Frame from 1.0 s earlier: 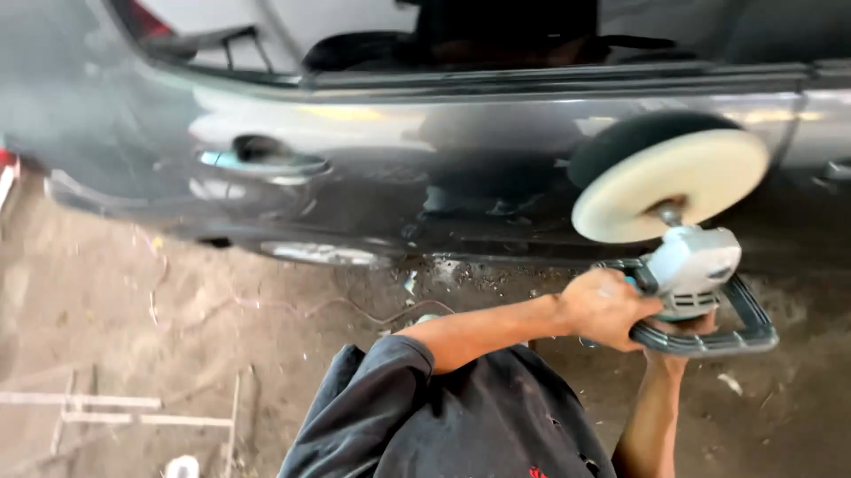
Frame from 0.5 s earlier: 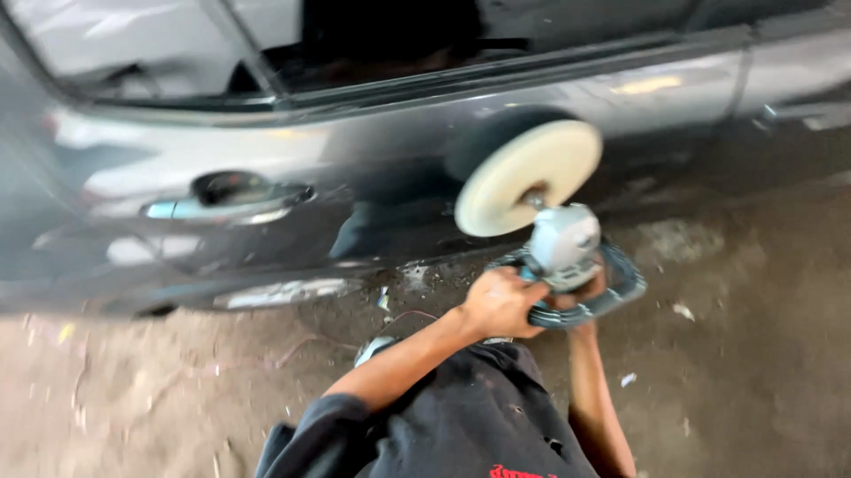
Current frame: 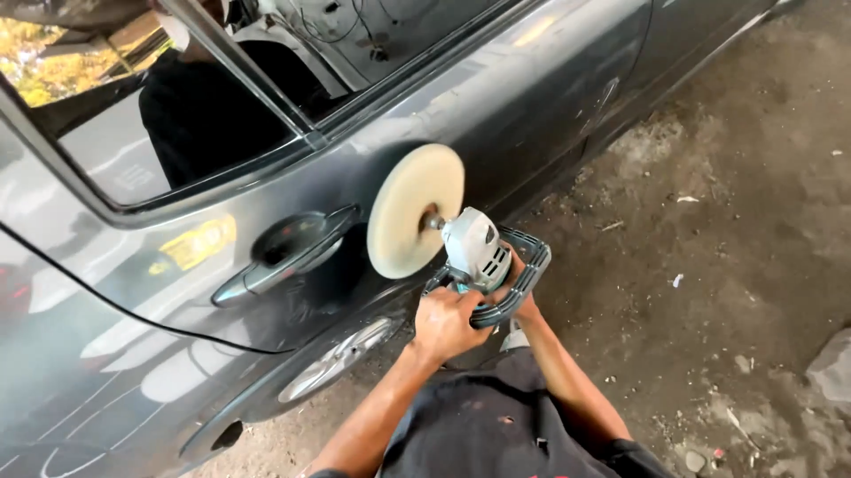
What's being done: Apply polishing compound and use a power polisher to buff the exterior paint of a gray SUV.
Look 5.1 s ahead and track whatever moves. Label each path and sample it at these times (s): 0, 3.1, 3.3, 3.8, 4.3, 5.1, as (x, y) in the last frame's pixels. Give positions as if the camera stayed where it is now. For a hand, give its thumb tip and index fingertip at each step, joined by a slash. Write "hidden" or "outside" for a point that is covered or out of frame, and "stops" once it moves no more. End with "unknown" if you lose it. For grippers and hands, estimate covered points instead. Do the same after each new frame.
teal power polisher with cream pad: (471, 247) outside outside outside hidden outside
right hand: (473, 294)/(491, 240) outside outside outside unknown

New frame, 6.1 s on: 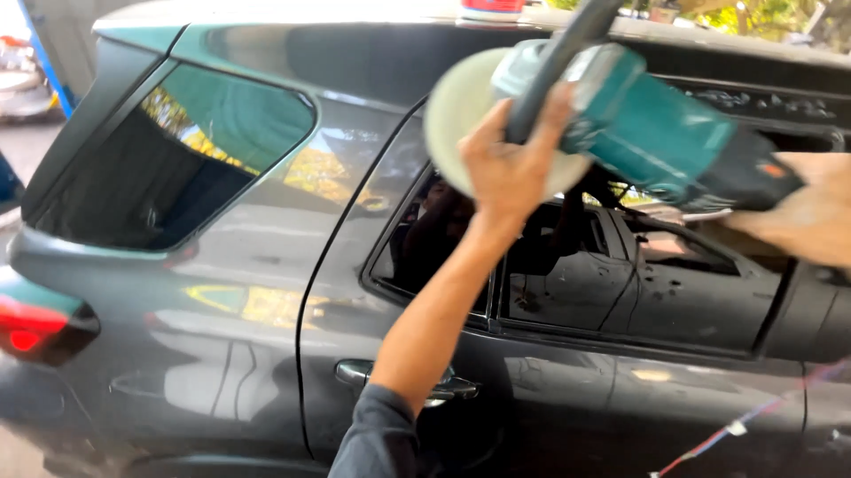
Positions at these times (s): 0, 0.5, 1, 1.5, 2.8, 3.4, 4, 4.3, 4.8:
teal power polisher with cream pad: (614, 117) (527, 191) (631, 165) (652, 163) (730, 139) (746, 154) (621, 144) (536, 123) (409, 178)
left hand: (564, 95)/(550, 117) (407, 102)/(392, 119) (561, 21)/(527, 43) (587, 21)/(551, 43) outside/(640, 28) (717, 20)/(664, 48) (545, 13)/(517, 47) outside/(399, 40) (259, 129)/(259, 156)
right hand: (782, 225)/(794, 186) (601, 375)/(566, 273) (667, 364)/(643, 258) (685, 361)/(665, 260) (720, 339)/(715, 254) (724, 352)/(718, 282) (649, 339)/(631, 264) (591, 320)/(560, 241) (533, 345)/(494, 251)

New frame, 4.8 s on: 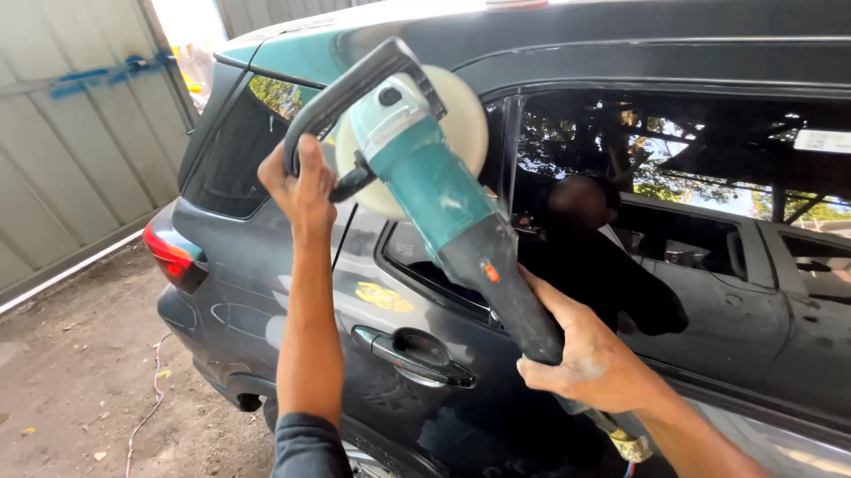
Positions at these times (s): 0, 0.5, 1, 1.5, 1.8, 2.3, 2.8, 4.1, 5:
teal power polisher with cream pad: (428, 186) (396, 249) (446, 182) (519, 127) (568, 119) (674, 118) (808, 119) (586, 120) (283, 245)
left hand: (311, 141)/(320, 160) (274, 259)/(291, 266) (312, 145)/(321, 167) (398, 21)/(393, 69) outside/(444, 42) outside/(560, 5) outside outside (138, 258)/(164, 263)
right hand: (522, 366)/(507, 265) (526, 384)/(485, 285) (546, 353)/(524, 244) (567, 341)/(571, 227) (590, 348)/(600, 229) (641, 351)/(678, 237) (706, 355)/(754, 254) (604, 341)/(601, 276) (394, 385)/(375, 296)

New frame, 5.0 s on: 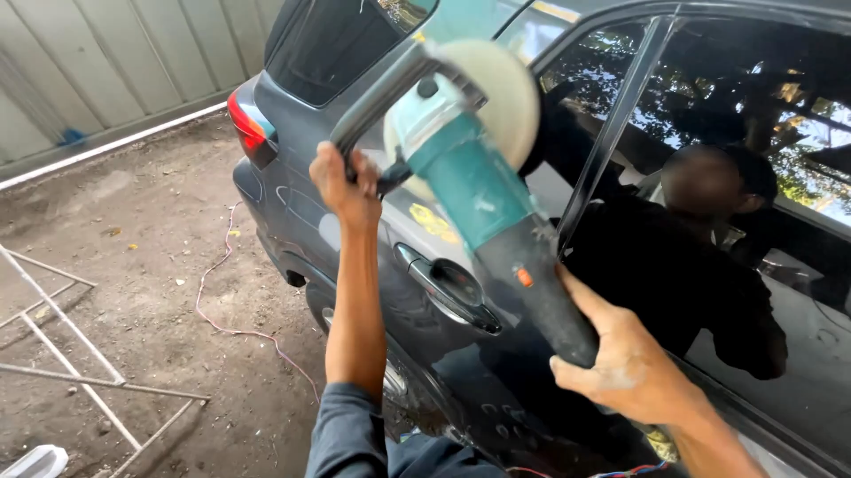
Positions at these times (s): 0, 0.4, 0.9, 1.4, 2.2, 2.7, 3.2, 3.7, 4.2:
teal power polisher with cream pad: (468, 179) (414, 218) (498, 137) (538, 157) (609, 188) (510, 235) (499, 208) (584, 175) (457, 217)
left hand: (326, 155)/(341, 165) (289, 220)/(329, 228) (384, 110)/(404, 126) (498, 214)/(474, 212) (488, 185)/(474, 183) (431, 229)/(412, 229) (429, 215)/(412, 212) (486, 170)/(475, 165) (393, 199)/(381, 195)
right hand: (557, 363)/(555, 262) (503, 357)/(492, 264) (567, 305)/(584, 228) unknown

